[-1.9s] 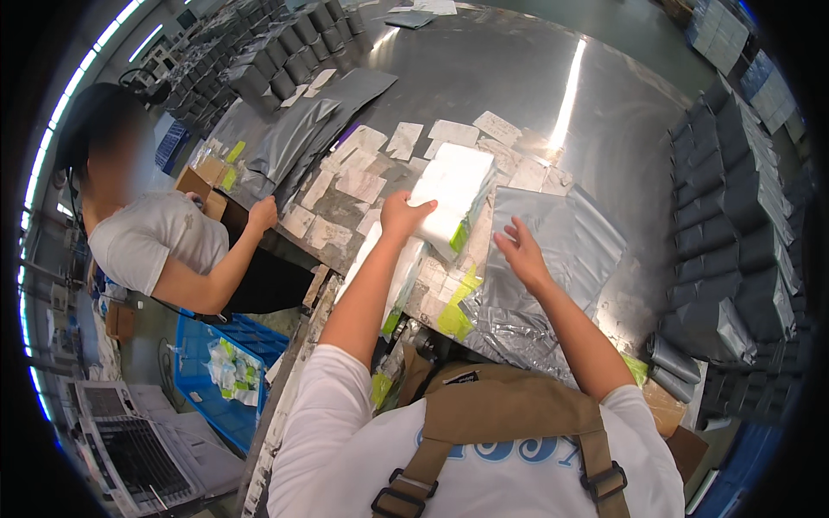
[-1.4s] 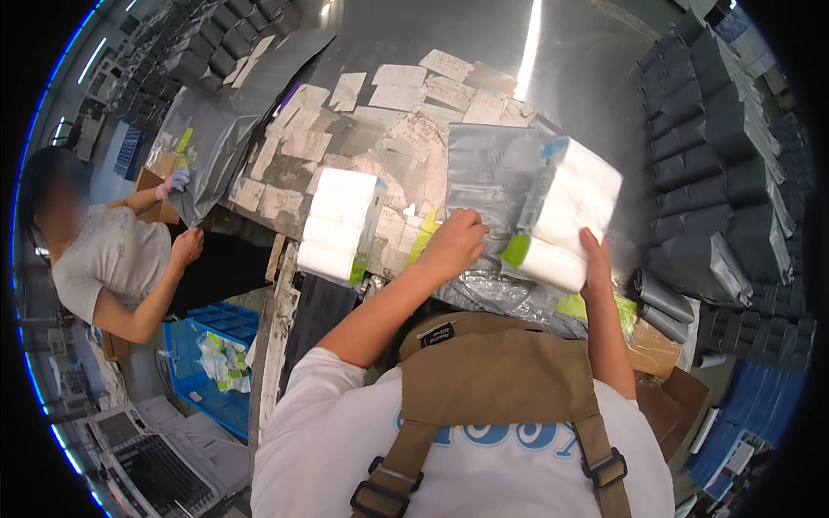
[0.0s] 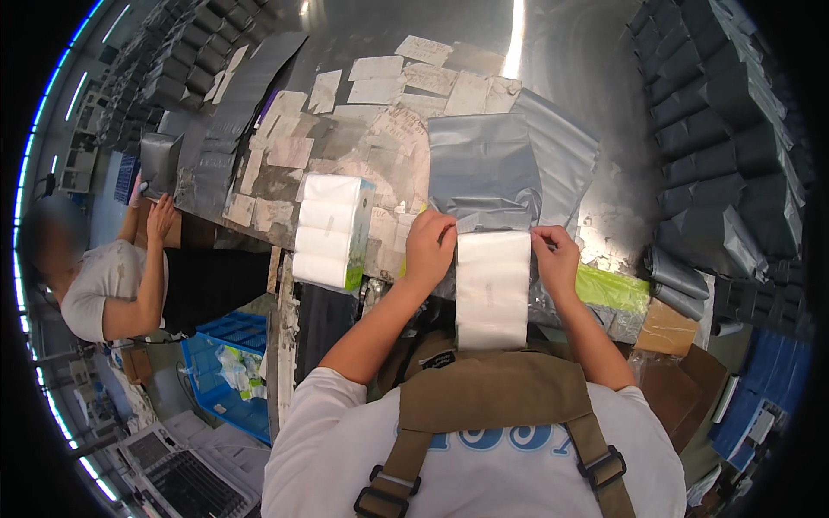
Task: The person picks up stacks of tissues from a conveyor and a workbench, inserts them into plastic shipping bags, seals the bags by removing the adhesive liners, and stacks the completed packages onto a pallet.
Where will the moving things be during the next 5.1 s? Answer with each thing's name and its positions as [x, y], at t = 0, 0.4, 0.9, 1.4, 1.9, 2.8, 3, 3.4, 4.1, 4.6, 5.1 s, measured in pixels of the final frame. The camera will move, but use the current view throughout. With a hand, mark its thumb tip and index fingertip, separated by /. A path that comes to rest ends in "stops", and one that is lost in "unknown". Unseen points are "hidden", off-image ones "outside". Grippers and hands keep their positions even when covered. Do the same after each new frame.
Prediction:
white tissue pack with green end: [492, 289] [492, 289] [496, 283] [500, 257] hidden hidden hidden hidden hidden hidden hidden
gray plastic shipping bag: [483, 179] [484, 191] [498, 186] [493, 163] [489, 223] [507, 173] [506, 177] [505, 179] [505, 174] [510, 177] [510, 180]
left hand: [454, 230]/[453, 223] [447, 251]/[449, 243] [458, 237]/[459, 224] [459, 232]/[458, 232] [452, 278]/[448, 278] [483, 246]/[478, 239] [473, 253]/[468, 246] [462, 264]/[481, 249] [454, 246]/[476, 234] [478, 247]/[479, 225] [488, 266]/[494, 238]
right hand: [535, 235]/[535, 232] [534, 253]/[539, 247] [538, 248]/[543, 240] [540, 244]/[545, 244] [541, 285]/[543, 283] [582, 335]/[582, 328] [636, 366]/[638, 359] [627, 358]/[625, 349] [572, 249]/[570, 241] [568, 243]/[571, 222] [555, 261]/[558, 249]

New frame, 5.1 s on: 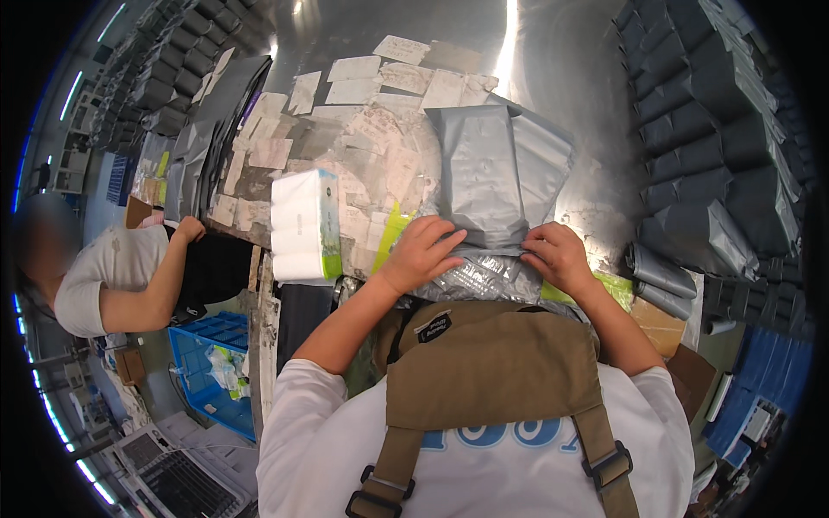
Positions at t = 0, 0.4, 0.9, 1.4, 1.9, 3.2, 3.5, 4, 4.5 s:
gray plastic shipping bag: [482, 177] [480, 174] [479, 167] [478, 167] [479, 163] [479, 164] [479, 163] [477, 165] [477, 153]
left hand: [460, 265]/[465, 236] [510, 243]/[510, 226] [506, 255]/[511, 206] [461, 253]/[469, 228] [455, 217]/[457, 210] [423, 192]/[431, 194] [429, 196]/[432, 201] [443, 195]/[442, 191] [467, 190]/[447, 170]
right hand: [529, 259]/[532, 247] [533, 261]/[529, 252] [527, 215]/[530, 209] [526, 218]/[528, 213] [528, 198]/[530, 195] [540, 188]/[533, 182] [534, 192]/[532, 197] [521, 198]/[529, 200] [514, 186]/[520, 168]

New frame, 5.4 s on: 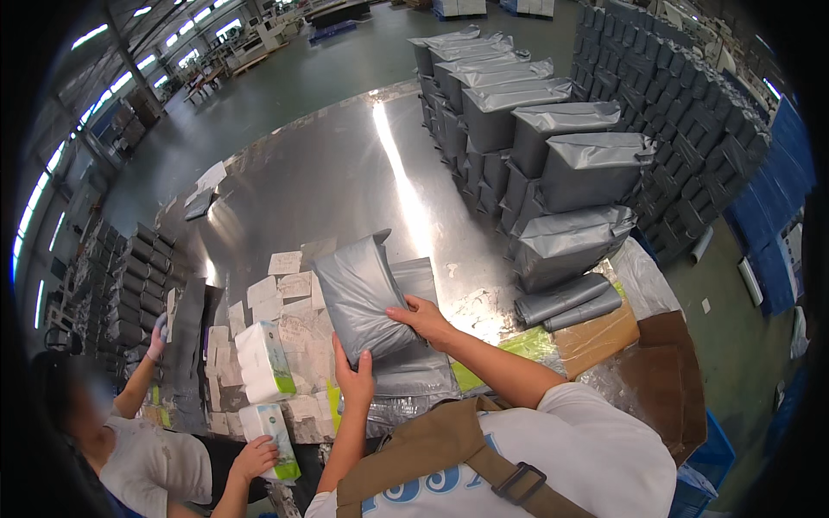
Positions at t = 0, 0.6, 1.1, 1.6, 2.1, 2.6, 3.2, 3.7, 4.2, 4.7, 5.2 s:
white tissue pack with green end: [264, 361] [264, 361] [261, 371] [308, 379] [346, 328] [407, 335] [459, 374] [438, 389] [430, 388] [433, 393] [436, 381]
gray plastic shipping bag: [363, 298] [573, 203] [589, 203] stops
gray plastic shipping bag: [417, 330] [417, 330] [417, 330] [417, 330] [417, 330] [417, 330] [405, 333] [407, 324] [398, 313] [407, 321] [410, 314]
left hand: [366, 352]/[340, 334] [426, 385]/[406, 363] [280, 381]/[247, 386] [302, 390]/[307, 397] [332, 374]/[333, 368] [382, 384]/[350, 369] [402, 380]/[400, 370] [394, 370]/[393, 365] [384, 360]/[383, 355] [388, 383]/[386, 377] [393, 384]/[392, 382]
right hand: [387, 310]/[391, 301] [632, 207]/[617, 149] [477, 317]/[466, 290] [348, 359]/[350, 338] [368, 331]/[352, 336] [442, 340]/[430, 339] [484, 387]/[484, 359] [459, 406]/[461, 370] [441, 333]/[441, 327] [449, 349]/[447, 348] [453, 354]/[454, 352]

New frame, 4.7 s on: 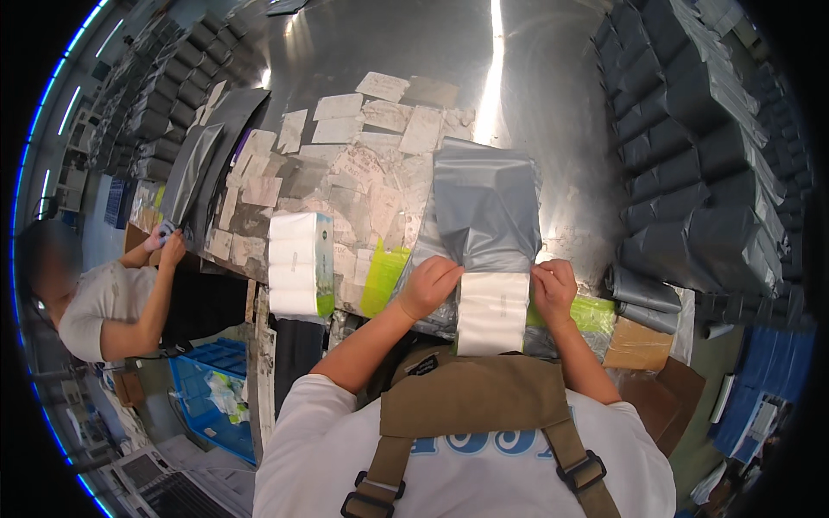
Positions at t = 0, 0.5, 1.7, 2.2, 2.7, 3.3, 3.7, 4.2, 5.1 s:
gray plastic shipping bag: [487, 211] [492, 206] [498, 220] [493, 220] [494, 218] [500, 203] [583, 225] [681, 307] [688, 176]
left hand: [456, 276]/[461, 270] [452, 275]/[452, 272] [452, 272]/[454, 277] [437, 274]/[441, 265] [445, 273]/[455, 264] [455, 220]/[451, 206] [518, 263]/[526, 232] [631, 299]/[637, 291] [658, 183]/[652, 179]
right hand: [535, 274]/[536, 272] [530, 279]/[532, 277] [462, 298]/[461, 291] [604, 402]/[604, 391] [542, 282]/[538, 279] [527, 215]/[535, 206] [594, 268]/[616, 220] [698, 338]/[717, 299] [709, 211]/[715, 162]

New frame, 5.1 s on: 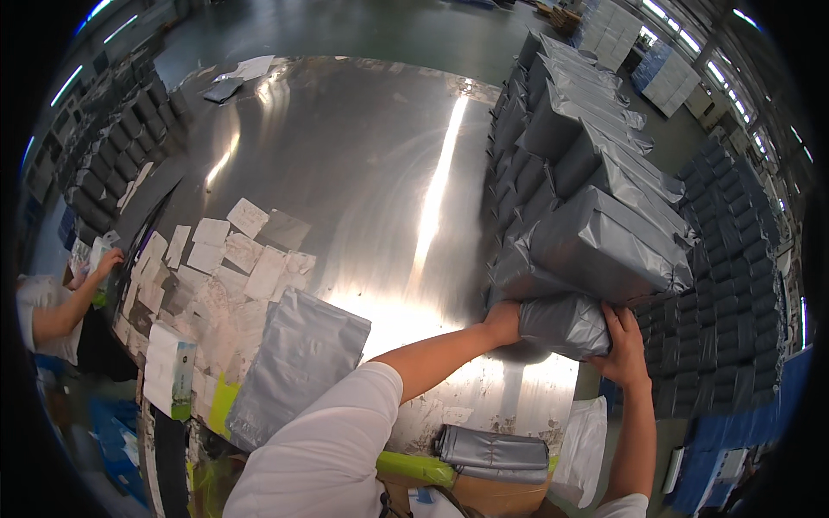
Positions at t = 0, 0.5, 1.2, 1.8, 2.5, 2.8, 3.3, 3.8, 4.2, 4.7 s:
white tissue pack with green end: [170, 370] [170, 370] [170, 370] [169, 372] [266, 353] [344, 411] [299, 449] [289, 451] [289, 438] [298, 430]
gray plastic shipping bag: [563, 325] [563, 283] [524, 304] stops
gray plastic shipping bag: [295, 366] [295, 366] [295, 366] [295, 366] [295, 366] [295, 366] [297, 352] [295, 350] [285, 339] [302, 338]
left hand: [533, 326]/[528, 321] [530, 293]/[529, 288] [313, 377]/[308, 354] [196, 360]/[178, 343] [216, 380]/[217, 370] [276, 404]/[279, 397] [272, 389]/[275, 386] [271, 378]/[270, 375] [260, 386]/[260, 381] [269, 380]/[263, 371]
right hand: [592, 360]/[606, 303] [591, 317]/[601, 265] [544, 329]/[546, 296] [325, 404]/[316, 376] [288, 362]/[300, 345] [368, 426]/[387, 407] [314, 466]/[341, 441] [323, 460]/[335, 439] [331, 404]/[331, 403] [337, 404]/[336, 395]

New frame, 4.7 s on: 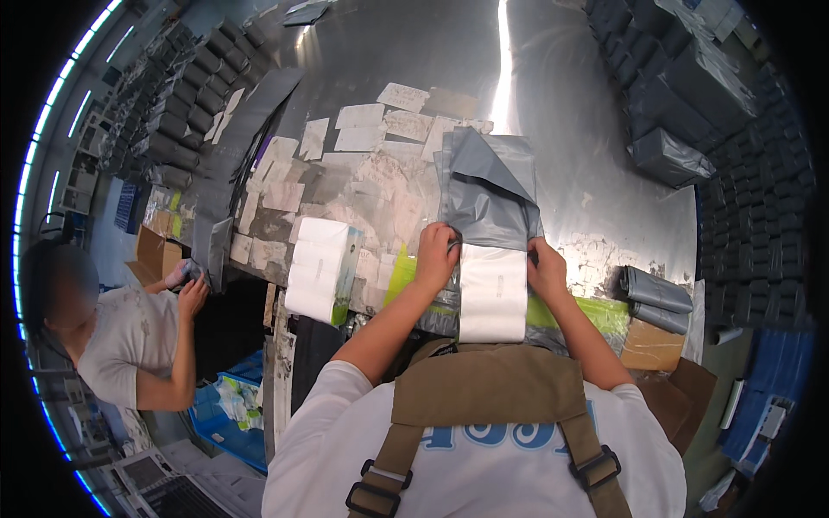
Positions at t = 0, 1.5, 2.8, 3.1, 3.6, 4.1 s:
left hand: [456, 246]/[454, 234] [461, 263]/[461, 264] [454, 259]/[459, 264] [448, 257]/[452, 261] [440, 263]/[460, 253] [445, 249]/[459, 236]
right hand: [529, 258]/[532, 247] [482, 285]/[481, 276] [467, 276]/[463, 266] [508, 311]/[510, 305] [593, 315]/[593, 313] [543, 278]/[536, 270]

